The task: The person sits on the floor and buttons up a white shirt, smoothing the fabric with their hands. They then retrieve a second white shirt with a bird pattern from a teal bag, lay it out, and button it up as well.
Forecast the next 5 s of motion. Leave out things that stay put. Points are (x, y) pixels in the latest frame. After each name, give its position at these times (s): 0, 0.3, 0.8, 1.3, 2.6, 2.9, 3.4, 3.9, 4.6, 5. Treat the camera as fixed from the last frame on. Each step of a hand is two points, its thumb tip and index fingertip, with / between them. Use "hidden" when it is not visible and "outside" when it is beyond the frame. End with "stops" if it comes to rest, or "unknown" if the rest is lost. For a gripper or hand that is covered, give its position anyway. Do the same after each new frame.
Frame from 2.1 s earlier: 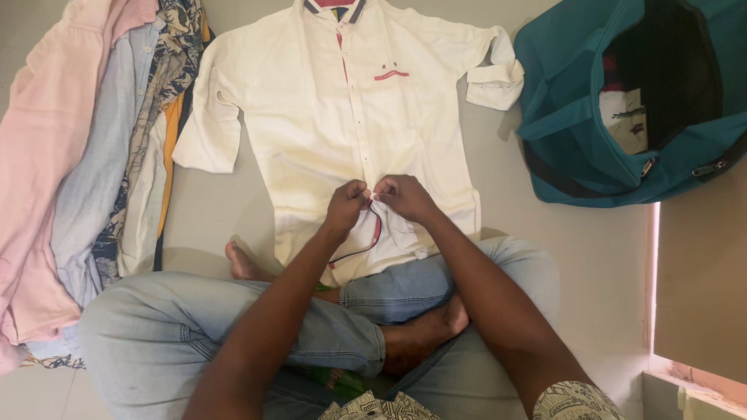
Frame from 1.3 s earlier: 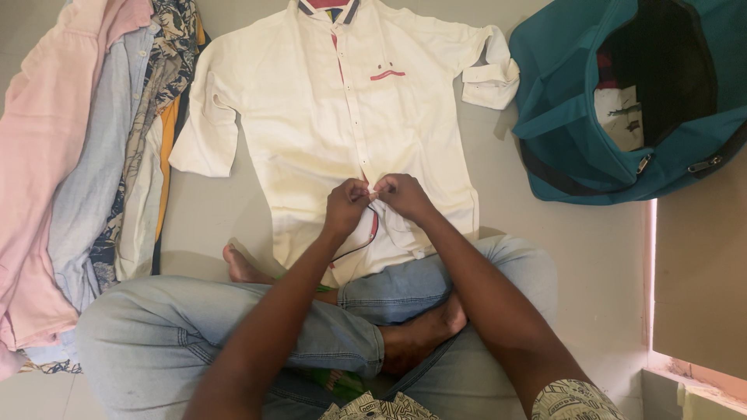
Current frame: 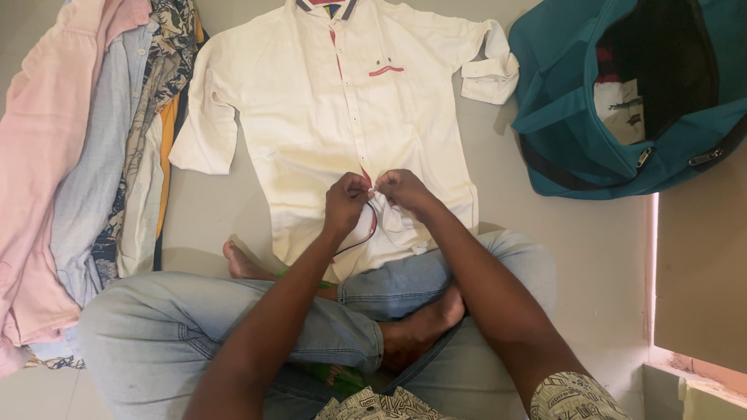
white shirt with red trim: (356, 128) (356, 130) (356, 122) (359, 145) stops
left hand: (372, 192)/(366, 187) (350, 182)/(354, 174) (358, 179)/(343, 172) (374, 216)/(337, 165) (456, 317)/(452, 286) (461, 307)/(460, 289) (374, 235)/(369, 211) (362, 220)/(337, 164) (356, 220)/(322, 166) (352, 219)/(324, 175)
right hand: (378, 187)/(378, 191) (391, 179)/(396, 174) (398, 172)/(413, 173) (402, 196)/(416, 148) (414, 172)/(414, 170) (407, 180)/(410, 178) (399, 155)/(400, 153) (374, 177)/(380, 148) (376, 187)/(394, 184) (369, 195)/(389, 193)

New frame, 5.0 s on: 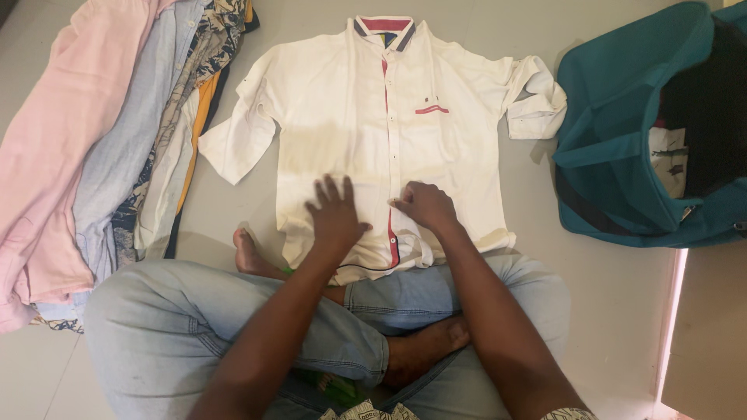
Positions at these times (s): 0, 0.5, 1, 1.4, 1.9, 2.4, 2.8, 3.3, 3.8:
left hand: (369, 226)/(347, 178) (382, 202)/(382, 183) (383, 203)/(380, 184) (382, 199)/(382, 188) (393, 204)/(388, 186) (392, 200)/(388, 196) stops
right hand: (391, 205)/(410, 204) (388, 216)/(404, 200) (387, 211)/(406, 192) (398, 196)/(403, 192) (402, 200)/(403, 196) (398, 195)/(400, 194) stops

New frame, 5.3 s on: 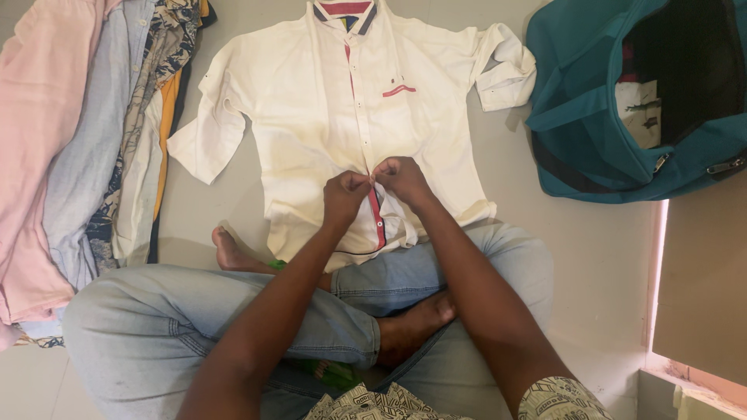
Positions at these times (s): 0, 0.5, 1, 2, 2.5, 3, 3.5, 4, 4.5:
white shirt with red trim: (366, 139) (367, 138) (366, 138) (361, 153) (364, 157) (366, 168) stops
left hand: (370, 182)/(367, 182) (366, 179)/(367, 177) (366, 179)/(368, 178) (353, 176)/(335, 151) (350, 198)/(304, 158) (373, 201)/(346, 158) (370, 192)/(365, 173) (369, 182)/(367, 172) (368, 181)/(364, 177)
right hand: (374, 178)/(375, 179) (373, 179)/(379, 168) (375, 181)/(382, 167) (397, 151)/(403, 139) (387, 186)/(420, 132) (387, 164)/(403, 142) (371, 185)/(377, 177) (377, 177)/(377, 176) (374, 174)/(376, 175)

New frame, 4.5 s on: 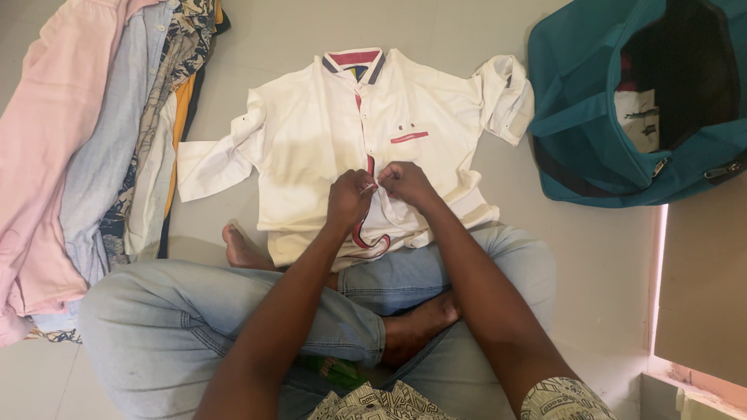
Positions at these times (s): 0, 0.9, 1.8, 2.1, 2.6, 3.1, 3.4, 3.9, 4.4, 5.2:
right hand: (380, 181)/(382, 182) (380, 180)/(380, 181) (378, 181)/(380, 181) (377, 182)/(379, 177) (381, 187)/(385, 172) (382, 187)/(389, 176) (383, 187)/(388, 177) (380, 182)/(389, 175) (382, 178)/(390, 172) (386, 181)/(393, 168)

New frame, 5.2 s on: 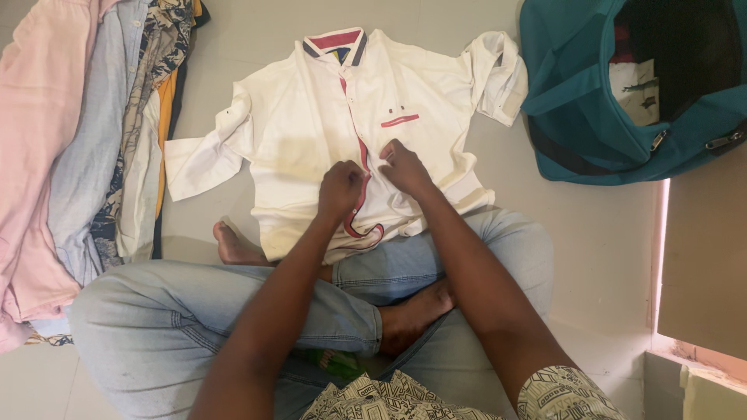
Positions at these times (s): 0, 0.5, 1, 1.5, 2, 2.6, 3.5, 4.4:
left hand: (362, 176)/(358, 175) (356, 168)/(352, 170) (358, 173)/(353, 164) (321, 154)/(322, 153) (341, 154)/(327, 135) (358, 174)/(321, 136) (351, 158)/(355, 149) (361, 165)/(359, 150)
right hand: (380, 168)/(387, 156) (394, 143)/(401, 135) (390, 148)/(400, 135) (394, 163)/(400, 154) (411, 131)/(413, 130) (404, 155)/(426, 128) (359, 167)/(370, 152) (366, 163)/(374, 156)

